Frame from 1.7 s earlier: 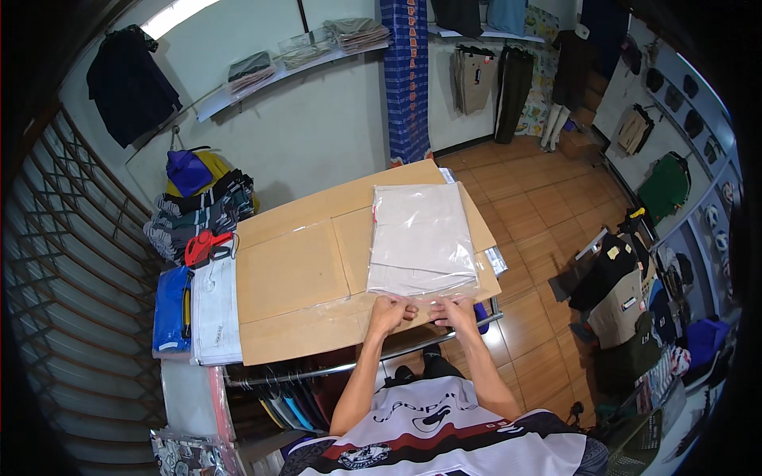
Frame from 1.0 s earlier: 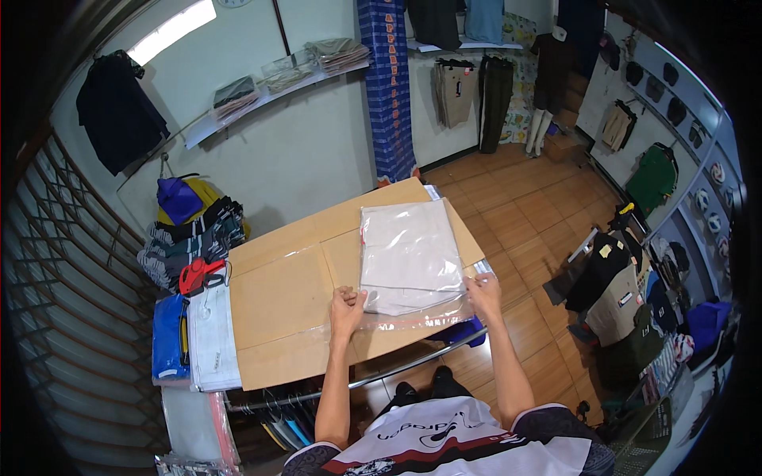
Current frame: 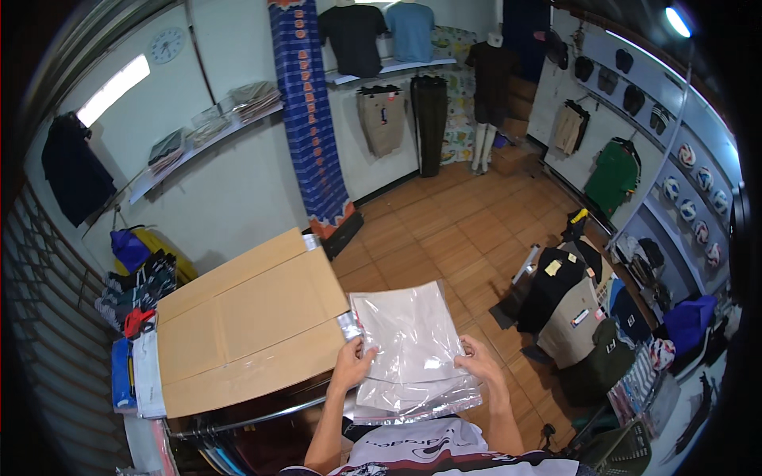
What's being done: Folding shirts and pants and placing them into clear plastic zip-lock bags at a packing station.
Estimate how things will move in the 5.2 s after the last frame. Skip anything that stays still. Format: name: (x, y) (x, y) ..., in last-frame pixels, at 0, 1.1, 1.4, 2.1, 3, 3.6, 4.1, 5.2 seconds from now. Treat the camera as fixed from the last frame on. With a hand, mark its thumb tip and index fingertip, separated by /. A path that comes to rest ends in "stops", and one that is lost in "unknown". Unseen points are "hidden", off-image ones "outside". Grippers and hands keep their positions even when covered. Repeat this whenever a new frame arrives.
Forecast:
beige folded shorts in clear bag: (411, 349) (456, 256) (415, 227) (327, 170) (217, 132) (209, 137) (211, 137) (199, 142)
left hand: (375, 348)/(372, 342) (431, 245)/(425, 246) (393, 221)/(388, 224) (310, 177)/(308, 182) (197, 140)/(194, 144) (189, 145)/(186, 144) (191, 149)/(185, 150) (330, 203)/(325, 212)
right hand: (455, 360)/(452, 344) (485, 252)/(482, 251) (444, 219)/(440, 216) (344, 157)/(338, 155) (232, 122)/(231, 119) (224, 134)/(224, 129) (232, 143)/(230, 134) (382, 218)/(385, 218)

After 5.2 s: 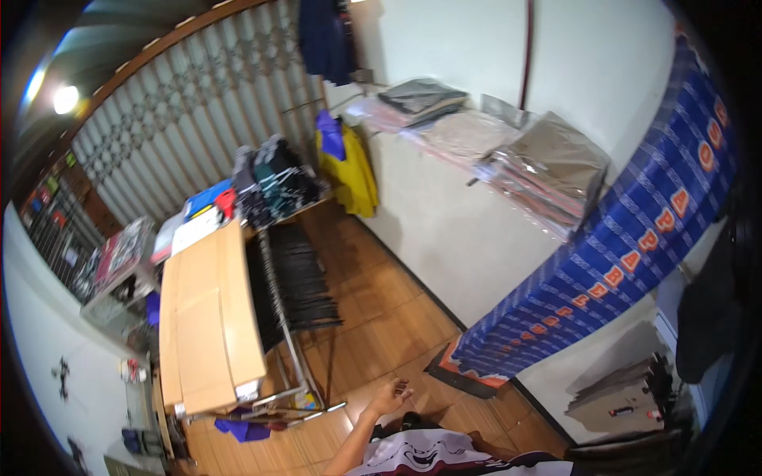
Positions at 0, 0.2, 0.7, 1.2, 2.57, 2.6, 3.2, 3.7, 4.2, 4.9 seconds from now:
left hand: (410, 391)/(405, 382) (386, 415)/(375, 404) outside outside outside outside outside outside outside outside
right hand: (468, 432)/(469, 435) (448, 424)/(449, 427) (367, 432)/(366, 435) (322, 463)/(323, 466) outside outside outside outside outside outside

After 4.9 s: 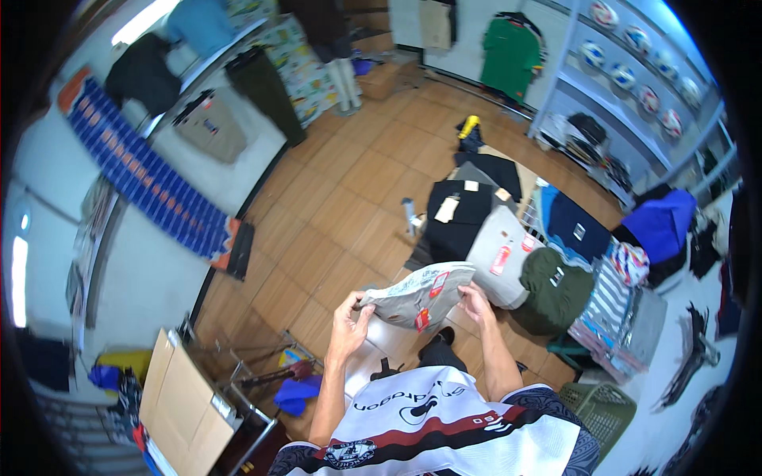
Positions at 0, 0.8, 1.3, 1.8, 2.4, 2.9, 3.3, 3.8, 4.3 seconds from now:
khaki shorts with red tags: (419, 297) (229, 400) (171, 440) (198, 417) (195, 413) (184, 422) (182, 432) (192, 430) (179, 438)
left hand: (372, 306)/(373, 300) (243, 420)/(238, 418) (215, 457)/(212, 460) (232, 453)/(227, 453) (208, 413)/(208, 411) (193, 420)/(194, 418) (184, 440)/(187, 440) (183, 447)/(183, 447) (183, 448)/(182, 448)
right hand: (459, 288)/(457, 279) (263, 287)/(258, 283) (159, 333)/(154, 328) (193, 382)/(182, 367) (194, 388)/(185, 377) (208, 386)/(201, 373) (214, 404)/(209, 387) unknown

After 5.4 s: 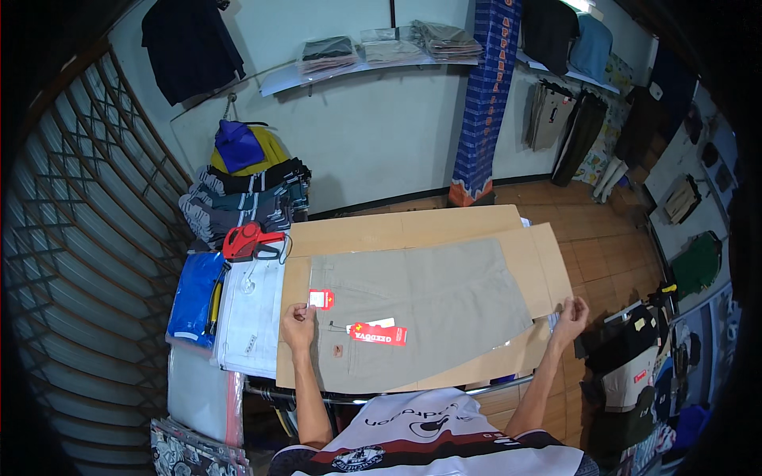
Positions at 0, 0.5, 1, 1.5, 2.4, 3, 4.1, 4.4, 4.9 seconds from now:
khaki shorts with red tags: (412, 312) (406, 311) (346, 362) (357, 361) (359, 319) (349, 319) (349, 295) stops
cardboard folding board: (423, 295) (427, 292) (403, 298) (405, 295) stops
left hand: (311, 308)/(304, 308) (307, 315)/(304, 309) (289, 316)/(292, 312) (303, 317)/(297, 309) (312, 321)/(303, 315) (357, 335)/(322, 328) (377, 280)/(341, 259) (353, 290)/(329, 274) (239, 385)/(228, 383)
right hand: (569, 298)/(575, 294) (525, 312)/(499, 294) (377, 355)/(376, 331) (401, 338)/(402, 314) (417, 330)/(421, 328) (384, 280)/(379, 271) (448, 318)/(449, 310) (389, 309)/(392, 289) (358, 298)/(369, 268)

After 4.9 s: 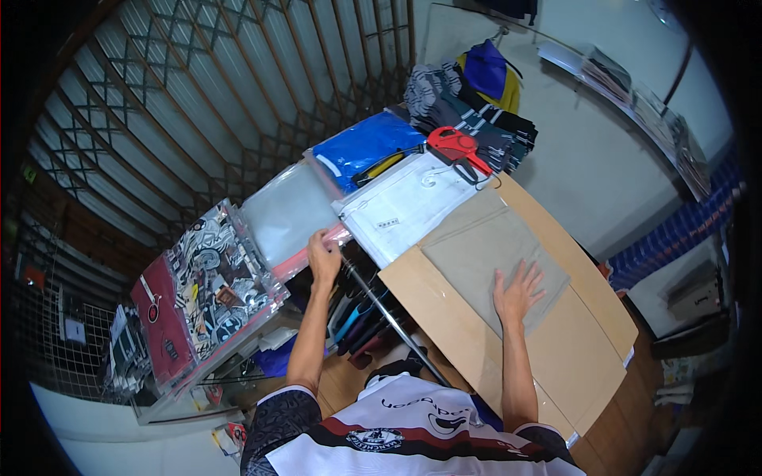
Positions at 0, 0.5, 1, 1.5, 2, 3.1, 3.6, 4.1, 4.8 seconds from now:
clear zip-lock bag with red strip: (289, 217) (292, 214) (299, 218) (475, 319) (525, 351) (618, 397) (600, 402) (596, 394) (598, 391)
left hand: (337, 241)/(328, 230) (320, 234)/(315, 233) (339, 240)/(337, 234) (499, 333)/(508, 328) (542, 395)/(552, 394) (597, 370)/(598, 362) (620, 360)/(617, 351) (620, 358)/(616, 349) (620, 352)/(618, 347)
right hand: (499, 274)/(526, 262) (499, 275)/(527, 264) (500, 280)/(524, 267) (517, 349)/(543, 325) (563, 394)/(574, 384) (586, 443)/(587, 443) (571, 427)/(573, 431) (569, 423)/(569, 429) (564, 425)/(563, 429)

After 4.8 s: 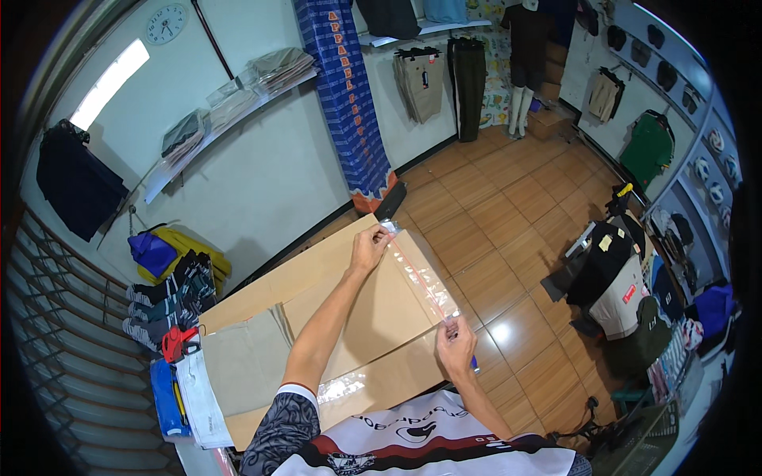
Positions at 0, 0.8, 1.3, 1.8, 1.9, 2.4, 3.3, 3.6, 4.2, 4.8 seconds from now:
khaki shorts with red tags: (246, 361) (246, 361) (255, 360) (263, 359) (270, 357) (281, 342) (282, 346) (280, 345) (282, 343) (292, 344)
clear zip-lock bag with red strip: (423, 274) (381, 305) (379, 306) (378, 303) (377, 303) (383, 301) (378, 305) stops
left hand: (392, 236)/(388, 237) (311, 286)/(311, 282) (292, 330)/(281, 309) (309, 352)/(298, 322) (323, 357)/(315, 324) (336, 328)/(327, 302) (339, 368)/(327, 339) (341, 363)/(328, 334) (330, 374)/(318, 342) (306, 363)/(294, 337)
right hand: (444, 324)/(449, 326) (350, 374)/(357, 376) (348, 362)/(354, 358) (338, 330)/(347, 330) (337, 327)/(347, 328) (348, 351)/(353, 350) (357, 372)/(362, 363) (358, 370)/(361, 363) (357, 371)/(363, 368) (350, 369)/(357, 368)

